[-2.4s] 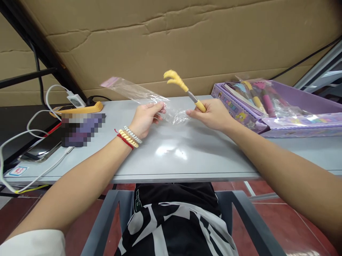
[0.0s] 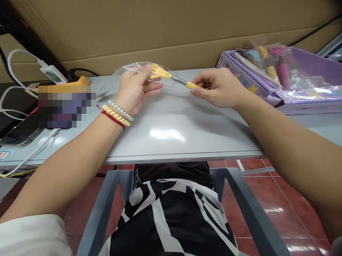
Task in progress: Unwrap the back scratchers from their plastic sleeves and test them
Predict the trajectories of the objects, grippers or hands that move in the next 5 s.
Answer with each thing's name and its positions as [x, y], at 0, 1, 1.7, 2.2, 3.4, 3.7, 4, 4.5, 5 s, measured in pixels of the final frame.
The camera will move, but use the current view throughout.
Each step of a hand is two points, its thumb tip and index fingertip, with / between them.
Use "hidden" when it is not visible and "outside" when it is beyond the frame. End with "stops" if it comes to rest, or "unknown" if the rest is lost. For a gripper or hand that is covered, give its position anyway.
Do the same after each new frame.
yellow back scratcher: [181, 81] [170, 77] [167, 74] [160, 78] [153, 65] [158, 63] [156, 62] [159, 62] [161, 67]
clear plastic sleeve with pink header: [134, 69] [137, 65] [135, 65] [140, 68] [144, 54] [153, 55] [151, 55] [155, 55] [159, 64]
left hand: [155, 64]/[155, 71] [152, 59]/[153, 67] [153, 62]/[153, 70] [155, 68]/[155, 74] [178, 95]/[175, 89] [182, 106]/[178, 100] [182, 97]/[179, 100] [183, 102]/[179, 105] [183, 99]/[178, 104]
right hand: [187, 93]/[193, 93] [188, 102]/[183, 86] [187, 96]/[183, 92] [183, 105]/[179, 79] [179, 109]/[183, 95] [179, 110]/[181, 98] [177, 109]/[181, 100] [175, 112]/[184, 104] [174, 114]/[185, 105]

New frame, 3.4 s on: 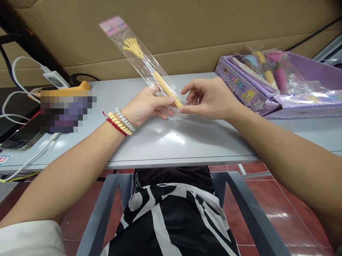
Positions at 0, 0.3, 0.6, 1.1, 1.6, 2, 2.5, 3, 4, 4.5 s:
yellow back scratcher: [153, 71] [157, 69] [155, 68] [158, 68] [160, 73] [140, 68] [145, 70] [160, 71] [172, 87] [178, 81]
clear plastic sleeve with pink header: [143, 60] [152, 61] [150, 62] [154, 62] [158, 70] [139, 67] [143, 67] [158, 67] [171, 85] [178, 74]
left hand: [177, 99]/[174, 94] [181, 110]/[177, 105] [181, 102]/[178, 104] [182, 107]/[178, 109] [182, 104]/[177, 108] [169, 88]/[167, 94] [170, 94]/[168, 98] [182, 108]/[173, 109] [181, 108]/[177, 115] [177, 120]/[177, 118]
right hand: [178, 113]/[182, 99] [178, 114]/[180, 102] [176, 113]/[180, 104] [174, 116]/[183, 108] [174, 118]/[184, 109] [177, 121]/[182, 101] [179, 110]/[180, 112] [179, 110]/[184, 111] [179, 113]/[188, 115] [179, 114]/[187, 116]

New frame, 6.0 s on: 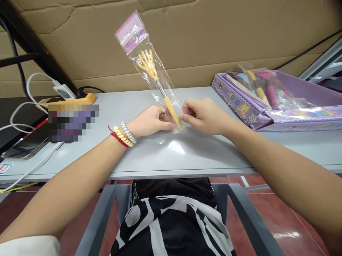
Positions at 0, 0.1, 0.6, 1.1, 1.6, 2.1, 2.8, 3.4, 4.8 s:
yellow back scratcher: [162, 91] [162, 92] [163, 92] [166, 88] [171, 89] [167, 93] [165, 87] [164, 95] [287, 75]
clear plastic sleeve with pink header: [154, 76] [156, 78] [158, 78] [162, 73] [168, 72] [164, 80] [160, 78] [154, 87] [281, 74]
left hand: [177, 128]/[176, 124] [179, 127]/[178, 124] [179, 132]/[177, 121] [178, 131]/[180, 119] [179, 131]/[178, 124] [181, 132]/[180, 126] [177, 126]/[176, 121] [182, 123]/[188, 124] [178, 128]/[179, 126]
right hand: [181, 117]/[189, 117] [181, 117]/[188, 117] [180, 119]/[187, 118] [175, 128]/[185, 123] [177, 128]/[183, 129] [177, 125]/[186, 126] [179, 123]/[187, 125] [175, 127]/[194, 121] [302, 86]/[309, 88]

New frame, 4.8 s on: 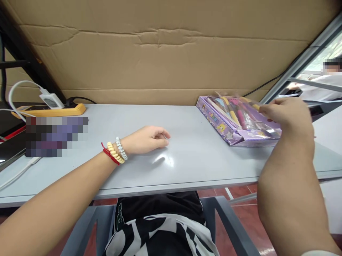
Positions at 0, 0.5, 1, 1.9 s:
yellow back scratcher: [250, 104] [246, 111] stops
right hand: [260, 112]/[265, 114] [244, 121]/[249, 123] [236, 120]/[248, 124] [236, 120]/[245, 125]

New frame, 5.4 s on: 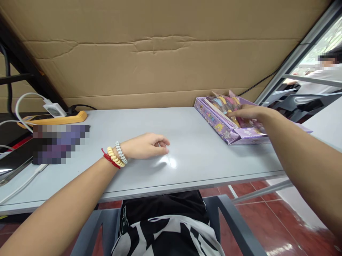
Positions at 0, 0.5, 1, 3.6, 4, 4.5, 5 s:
yellow back scratcher: hidden hidden hidden hidden [177, 97] [144, 120] [142, 118]
clear plastic sleeve with pink header: hidden hidden hidden hidden [173, 95] [139, 117] [139, 115]
left hand: [170, 151]/[169, 147] [170, 150]/[169, 147] [170, 150]/[169, 148] [169, 151]/[169, 148] [165, 128]/[165, 132] [155, 115]/[155, 125] [150, 111]/[147, 119]

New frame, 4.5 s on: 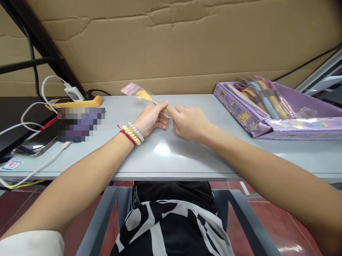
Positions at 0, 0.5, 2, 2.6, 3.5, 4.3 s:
yellow back scratcher: [158, 105] [155, 102] [164, 98] [167, 104] hidden [216, 57]
clear plastic sleeve with pink header: [152, 102] [153, 99] [160, 99] [162, 105] [164, 103] [168, 128]
left hand: [171, 100]/[169, 111] [164, 95]/[161, 104] [155, 97]/[149, 108] [160, 109]/[149, 104] [159, 112]/[147, 103] [161, 102]/[158, 99]
right hand: [177, 120]/[167, 111] [186, 118]/[183, 119] [192, 102]/[193, 105] [195, 103]/[194, 106] unknown

